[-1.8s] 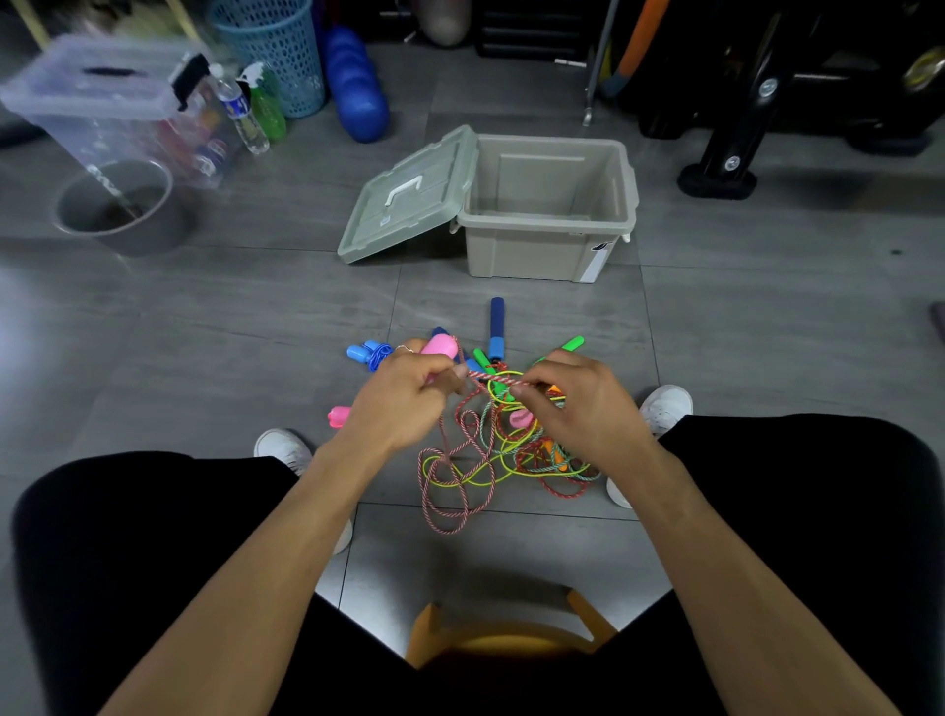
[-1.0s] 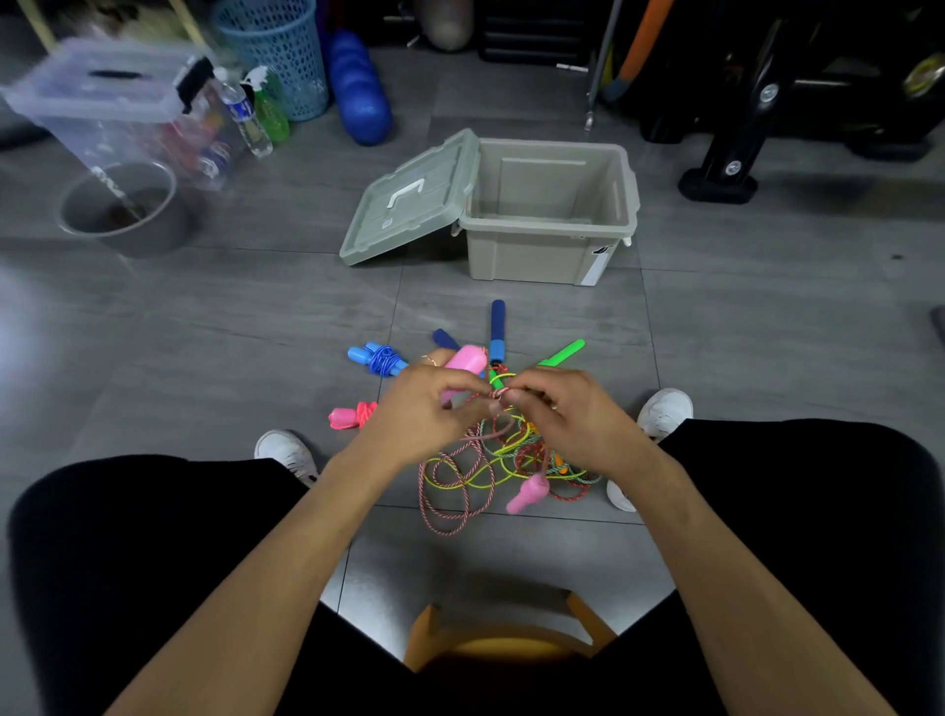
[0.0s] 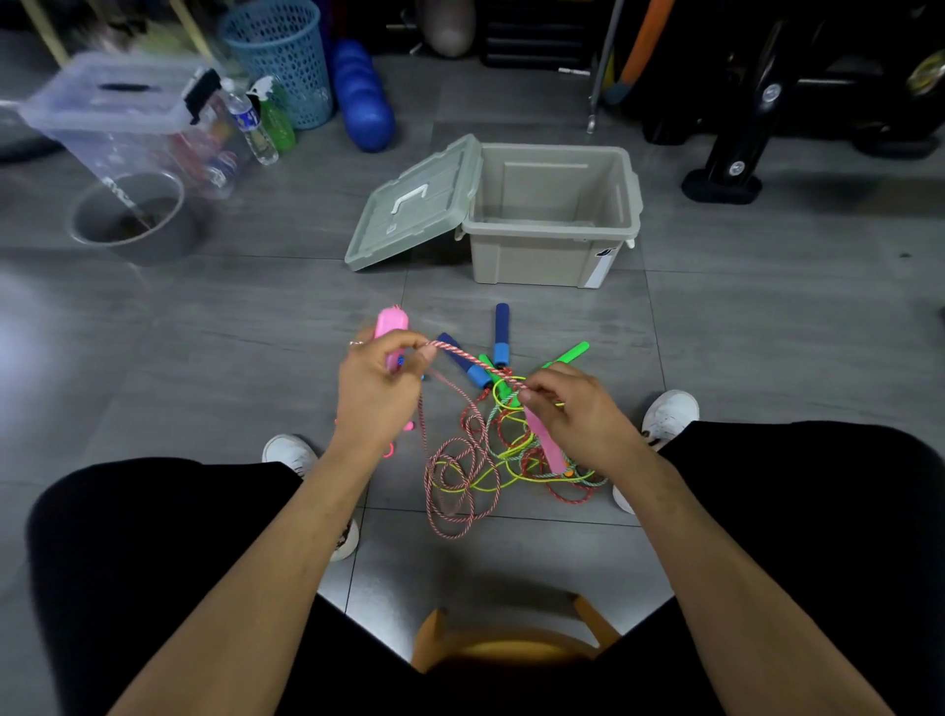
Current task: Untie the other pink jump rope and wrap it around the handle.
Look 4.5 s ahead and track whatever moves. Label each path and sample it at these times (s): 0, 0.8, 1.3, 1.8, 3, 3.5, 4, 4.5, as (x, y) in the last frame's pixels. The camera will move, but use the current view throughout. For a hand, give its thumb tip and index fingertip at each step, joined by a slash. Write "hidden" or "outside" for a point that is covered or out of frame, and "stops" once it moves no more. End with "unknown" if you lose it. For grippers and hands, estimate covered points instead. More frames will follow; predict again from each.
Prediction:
pink jump rope with striped cord: (450, 362) (502, 400) (503, 415) (495, 422) (436, 387) (534, 453) (491, 416) (422, 371)
left hand: (435, 346)/(437, 345) (501, 398)/(499, 368) (522, 443)/(504, 412) (515, 460)/(485, 448) (449, 359)/(445, 415) (538, 418)/(504, 471) (498, 446)/(474, 437) (457, 375)/(424, 384)
right hand: (522, 391)/(523, 400) (541, 359)/(547, 375) (527, 363)/(528, 394) (509, 369)/(508, 399) (472, 462)/(467, 462) (510, 413)/(512, 402) (513, 388)/(514, 396) (467, 445)/(496, 463)

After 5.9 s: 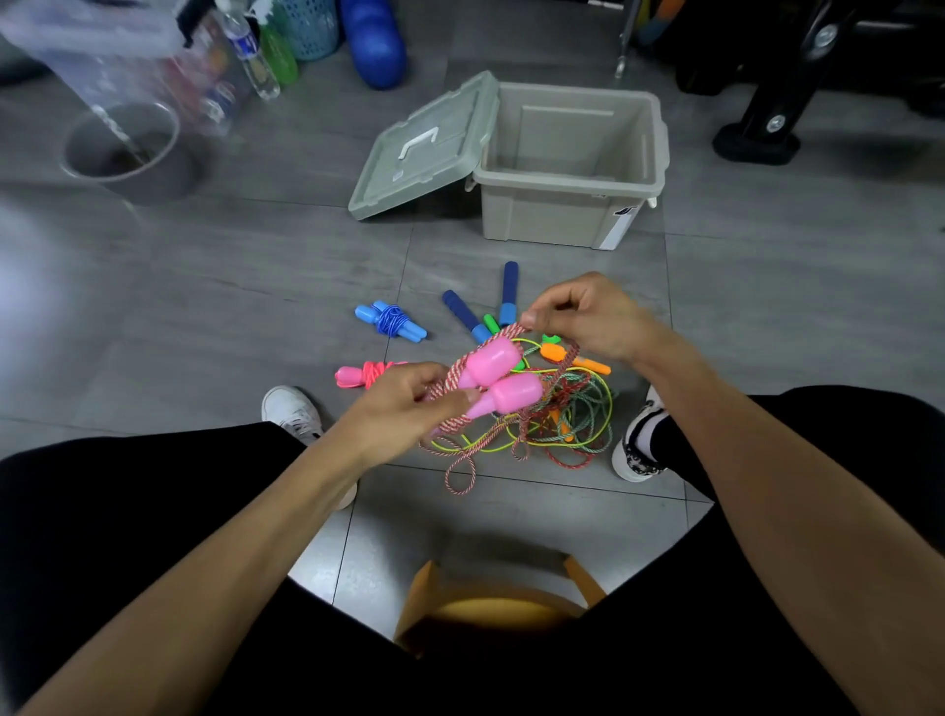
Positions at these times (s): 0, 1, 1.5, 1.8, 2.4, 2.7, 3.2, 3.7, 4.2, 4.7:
pink jump rope with striped cord: (475, 387) (478, 323) (512, 386) (465, 334) (507, 377) (510, 386) (484, 355) (450, 318) (494, 384) (493, 392)
left hand: (474, 398)/(465, 408) (483, 335)/(466, 322) (517, 392)/(489, 374) (460, 327)/(441, 323) (507, 382)/(499, 358) (515, 389)/(506, 366) (496, 359)/(502, 331) (469, 325)/(456, 293) (511, 405)/(504, 354) (519, 416)/(511, 388)
right hand: (520, 321)/(523, 325) (513, 342)/(522, 349) (524, 336)/(527, 328) (542, 339)/(541, 353) (515, 350)/(529, 358) (517, 343)/(529, 349) (549, 328)/(558, 341) (508, 379)/(521, 391) (547, 334)/(545, 336) (564, 308)/(561, 309)

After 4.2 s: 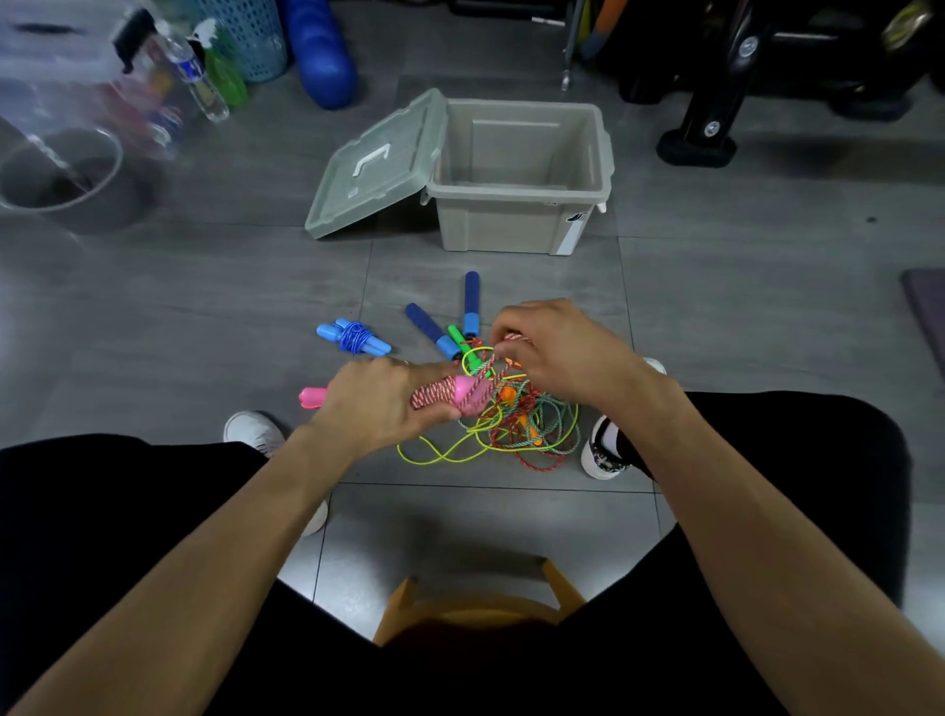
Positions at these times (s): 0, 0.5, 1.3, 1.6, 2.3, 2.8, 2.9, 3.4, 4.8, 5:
pink jump rope with striped cord: (447, 394) (446, 402) (421, 409) (407, 413) (385, 419) (385, 412) (391, 418) (391, 428) (402, 343) (405, 356)
left hand: (465, 413)/(458, 363) (470, 424)/(464, 397) (441, 424)/(430, 403) (427, 425)/(417, 405) (398, 428)/(388, 402) (411, 416)/(386, 410) (416, 424)/(394, 418) (417, 440)/(414, 429) (422, 329)/(382, 338) (423, 350)/(395, 345)
right hand: (495, 342)/(493, 343) (510, 314)/(507, 316) (521, 338)/(517, 338) (541, 323)/(536, 326) (451, 399)/(451, 401) (502, 363)/(498, 345) (484, 385)/(471, 354) (445, 440)/(419, 385) (444, 409)/(455, 423) (459, 372)/(463, 379)

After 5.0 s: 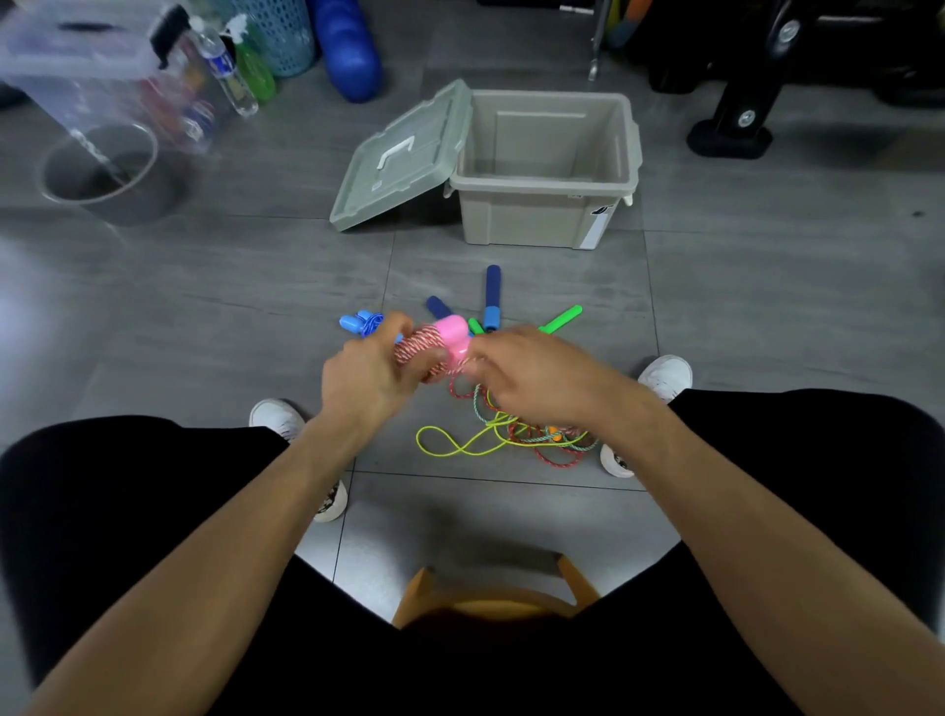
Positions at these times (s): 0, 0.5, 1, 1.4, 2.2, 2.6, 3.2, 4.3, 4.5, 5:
pink jump rope with striped cord: (427, 347) (479, 400) (419, 324) (423, 336) (471, 371) (463, 365) (445, 348) (428, 320) (429, 319) (440, 317)
left hand: (445, 341)/(416, 335) (497, 417)/(468, 381) (411, 308)/(405, 331) (434, 349)/(407, 330) (469, 391)/(451, 357) (467, 388)/(454, 376) (446, 346)/(446, 359) (453, 345)/(431, 311) (453, 344)/(434, 320) (442, 348)/(413, 315)
right hand: (480, 364)/(484, 370) (476, 347)/(489, 348) (505, 359)/(509, 380) (476, 402)/(479, 404) (463, 336)/(475, 344) (452, 330)/(461, 337) (449, 337)/(454, 340) (464, 299)/(468, 300) (479, 280)/(479, 276) (451, 324)/(452, 317)

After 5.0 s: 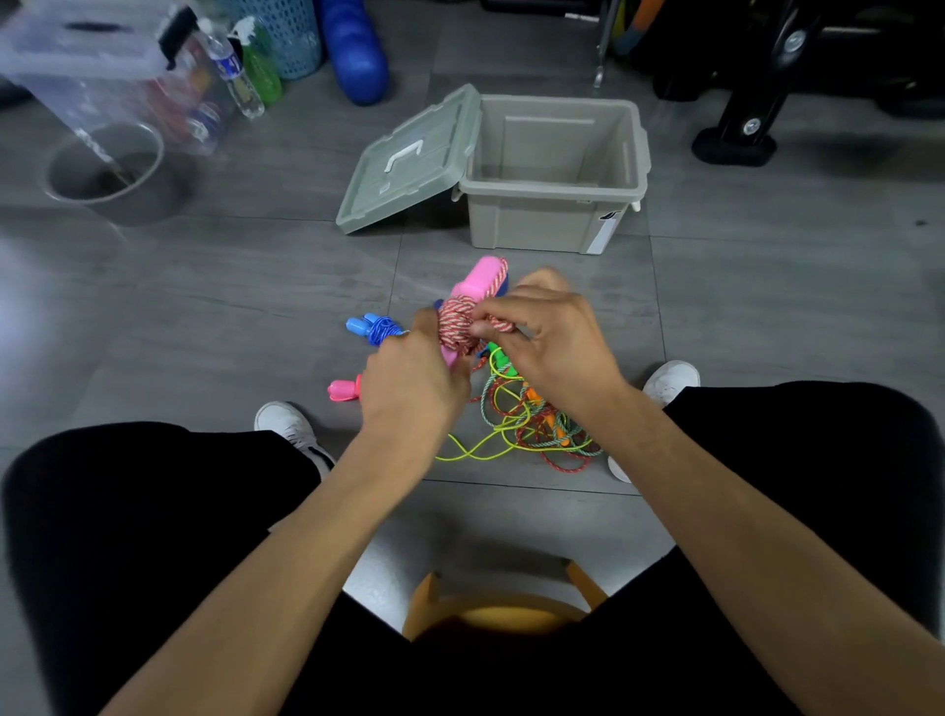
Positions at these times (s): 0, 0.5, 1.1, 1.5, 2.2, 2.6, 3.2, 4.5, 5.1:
pink jump rope with striped cord: (461, 320) (477, 345) (494, 350) (497, 363) (499, 389) (495, 383) (485, 373) (459, 343) (446, 376)
left hand: (461, 351)/(432, 318) (461, 330)/(466, 309) (468, 339)/(473, 333) (468, 351)/(477, 358) (473, 381)/(469, 374) (474, 361)/(470, 350) (456, 337)/(457, 347) (433, 326)/(418, 299) (441, 330)/(416, 336)
right hand: (473, 327)/(474, 320) (478, 320)/(476, 300) (482, 302)/(493, 287) (487, 316)/(480, 316) (485, 359)/(488, 365) (491, 351)/(499, 350) (482, 331)/(480, 335) (475, 330)/(472, 328) (462, 363)/(479, 372)

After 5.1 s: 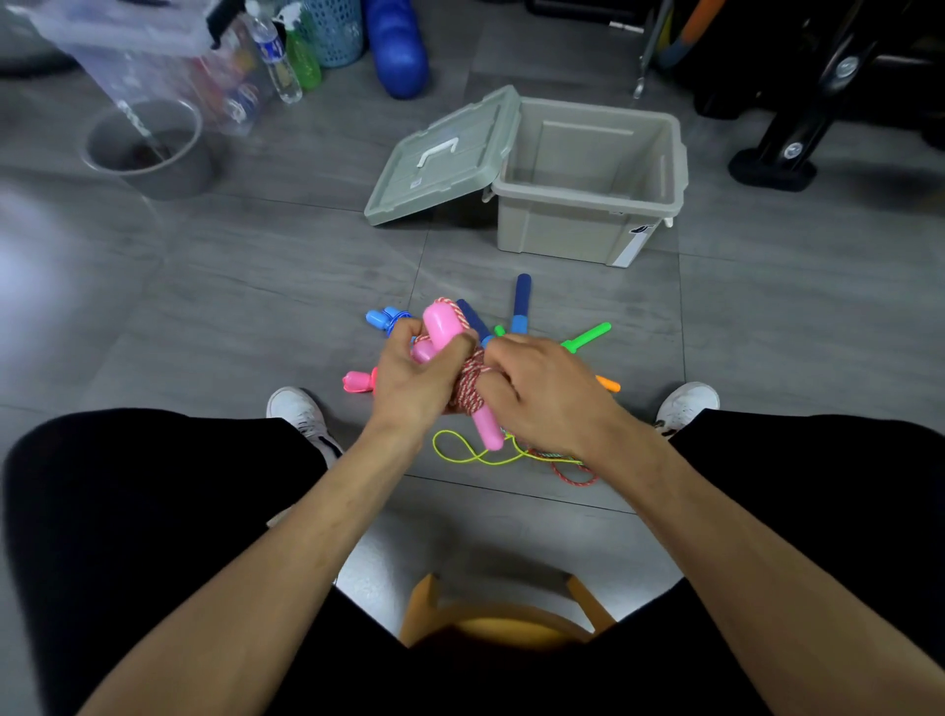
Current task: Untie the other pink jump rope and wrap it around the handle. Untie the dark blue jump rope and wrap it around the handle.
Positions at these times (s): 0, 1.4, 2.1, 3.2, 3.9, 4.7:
pink jump rope with striped cord: (468, 379) (425, 373) stops
dark blue jump rope with red cord: (503, 319) (503, 319) (503, 319) (477, 274) (499, 281) (468, 269)
left hand: (471, 333)/(444, 337) (400, 346)/(393, 347) (456, 326)/(464, 315) (465, 292)/(455, 280) (471, 290)/(481, 281) (456, 296)/(456, 303)
right hand: (493, 369)/(508, 380) (471, 351)/(477, 362) (509, 334)/(507, 332) (521, 313)/(519, 311) (570, 285)/(570, 292) (568, 274)/(557, 287)

